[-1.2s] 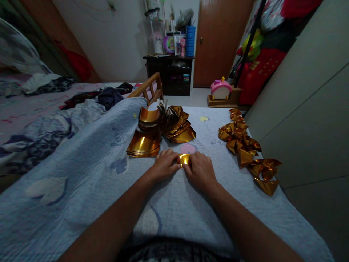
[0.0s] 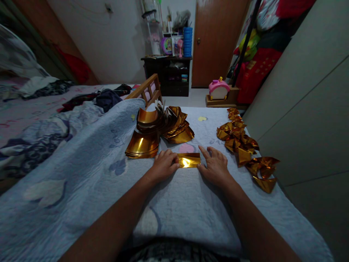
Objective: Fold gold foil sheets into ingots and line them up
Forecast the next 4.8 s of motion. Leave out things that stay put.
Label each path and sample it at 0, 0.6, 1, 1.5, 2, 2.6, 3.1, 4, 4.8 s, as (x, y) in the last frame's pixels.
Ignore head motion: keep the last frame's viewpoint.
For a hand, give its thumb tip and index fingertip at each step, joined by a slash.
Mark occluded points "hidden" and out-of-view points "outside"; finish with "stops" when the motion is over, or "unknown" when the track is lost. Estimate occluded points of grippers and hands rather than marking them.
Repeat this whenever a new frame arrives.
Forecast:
gold foil sheet with white backing: (187, 160) (187, 159) (187, 160) (187, 157) (189, 155) (188, 156) (191, 153) (193, 157) (193, 158)
left hand: (178, 164)/(177, 165) (179, 163)/(180, 162) (181, 164)/(183, 152) (183, 159)/(176, 143) (186, 158)/(179, 143) (183, 154)/(180, 144) (187, 158)/(182, 145) (191, 164)/(194, 153) (191, 163)/(195, 153)
right hand: (199, 163)/(199, 147) (197, 159)/(196, 149) (198, 161)/(196, 161) (198, 157)/(197, 158) (196, 156)/(198, 156) (193, 159)/(195, 153) (190, 163)/(192, 152) (188, 165)/(189, 151) (188, 165)/(186, 155)

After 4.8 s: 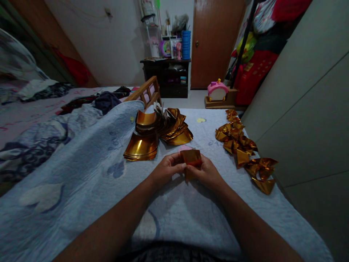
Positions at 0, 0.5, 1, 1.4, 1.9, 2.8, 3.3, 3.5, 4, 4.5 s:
gold foil sheet with white backing: (191, 160) (193, 161) (192, 161) (187, 158) (186, 159) (188, 155) (186, 154) (187, 155) (188, 159) (187, 160)
left hand: (190, 165)/(193, 155) (191, 165)/(195, 158) (192, 167)/(195, 161) (186, 157)/(187, 154) (184, 157)/(186, 158) (183, 157)/(178, 147) (184, 158)/(176, 147) (182, 162)/(182, 154) (184, 165)/(185, 168) (179, 162)/(181, 163)
right hand: (186, 167)/(185, 157) (190, 163)/(194, 148) (189, 163)/(191, 147) (184, 168)/(185, 156) (184, 168)/(182, 162) (193, 160)/(197, 146) (190, 163)/(190, 164) (192, 162)/(191, 164) (192, 165)/(191, 168) (195, 162)/(192, 162)

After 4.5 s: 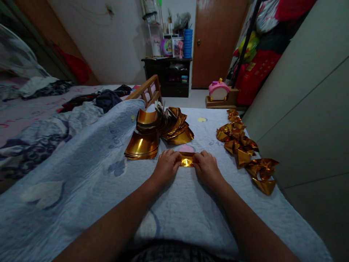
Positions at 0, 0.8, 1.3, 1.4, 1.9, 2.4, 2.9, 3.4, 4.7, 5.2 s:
left hand: (180, 162)/(181, 162) (183, 167)/(186, 166) (182, 166)/(186, 166) (182, 166)/(185, 166) (182, 161)/(184, 159) (185, 160)/(190, 159) (183, 158)/(184, 158) (181, 157)/(182, 153) (185, 158)/(179, 143) (185, 160)/(183, 147)
right hand: (196, 162)/(193, 162) (195, 163)/(199, 159) (197, 165)/(193, 166) (195, 166)/(193, 166) (192, 161)/(192, 163) (189, 162)/(188, 163) (193, 158)/(191, 159) (194, 160)/(190, 161) (197, 155)/(195, 153) (193, 162)/(191, 163)

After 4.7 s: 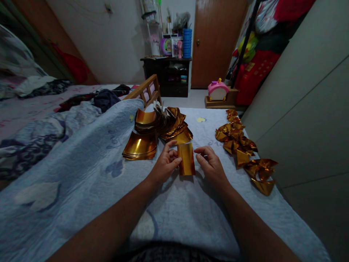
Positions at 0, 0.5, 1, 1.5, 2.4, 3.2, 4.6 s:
gold foil sheet with white backing: (186, 159) (190, 161) (190, 162) (191, 160) (187, 167) (186, 165) (189, 163)
left hand: (183, 158)/(178, 143) (184, 161)/(181, 147) (184, 160)/(180, 153) (184, 160)/(183, 160) (185, 159)/(182, 156) (181, 159)/(175, 149) (184, 173)/(185, 174)
right hand: (196, 155)/(194, 154) (192, 163)/(190, 163) (193, 162)/(191, 161) (193, 159)/(193, 158) (191, 164)/(192, 157) (194, 162)/(194, 153) (195, 162)/(191, 161)

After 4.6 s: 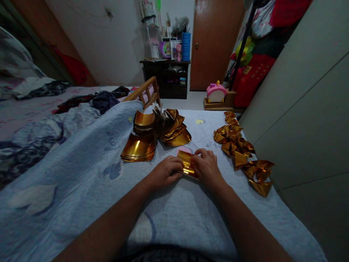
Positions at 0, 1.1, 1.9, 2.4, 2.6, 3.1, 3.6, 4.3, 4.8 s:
left hand: (182, 175)/(183, 176) (181, 170)/(182, 169) (180, 165)/(177, 167) (178, 164)/(176, 167) (178, 165)/(175, 167) (179, 166)/(179, 163) (179, 165)/(179, 163) (180, 165)/(178, 162) (179, 175)/(178, 168)
right hand: (193, 163)/(190, 163) (192, 166)/(189, 168) (193, 167)/(191, 169) (194, 165)/(192, 168) (193, 165)/(192, 167) (193, 166)/(192, 166) (193, 166)/(192, 167) (195, 167)/(193, 169) (192, 179)/(192, 173)

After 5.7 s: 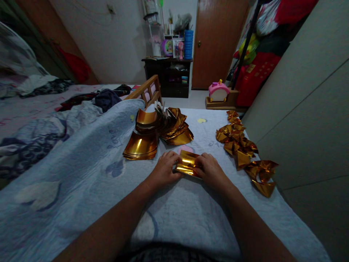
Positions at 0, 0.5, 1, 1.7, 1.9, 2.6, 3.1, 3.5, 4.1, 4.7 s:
gold foil sheet with white backing: (188, 164) (188, 162) (187, 154) (182, 161) (182, 162) (186, 157) (186, 164) (185, 166) (186, 167) (188, 163)
left hand: (179, 172)/(181, 166) (187, 173)/(187, 160) (180, 158)/(183, 158) (189, 171)/(189, 154) (189, 169)/(188, 153) (182, 152)/(188, 150) (184, 163)/(181, 149) (180, 165)/(180, 152) (191, 182)/(191, 174) (185, 172)/(187, 174)
right hand: (197, 168)/(195, 167) (198, 166)/(194, 167) (201, 159)/(205, 149) (194, 168)/(189, 163) (194, 168)/(189, 166) (200, 168)/(192, 164) (199, 175)/(190, 168) (195, 178)/(189, 174) (191, 176)/(188, 175) (199, 166)/(196, 168)

